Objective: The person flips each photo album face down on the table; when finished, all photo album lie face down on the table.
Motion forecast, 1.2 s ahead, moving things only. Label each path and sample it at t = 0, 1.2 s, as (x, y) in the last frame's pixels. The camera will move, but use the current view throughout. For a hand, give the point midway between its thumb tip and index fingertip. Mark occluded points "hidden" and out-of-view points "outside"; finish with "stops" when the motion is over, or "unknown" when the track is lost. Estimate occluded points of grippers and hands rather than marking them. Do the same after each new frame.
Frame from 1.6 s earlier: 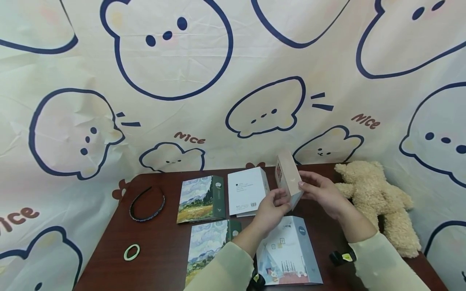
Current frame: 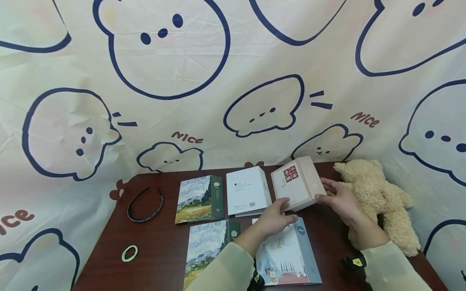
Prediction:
right hand: (313, 187) (313, 198)

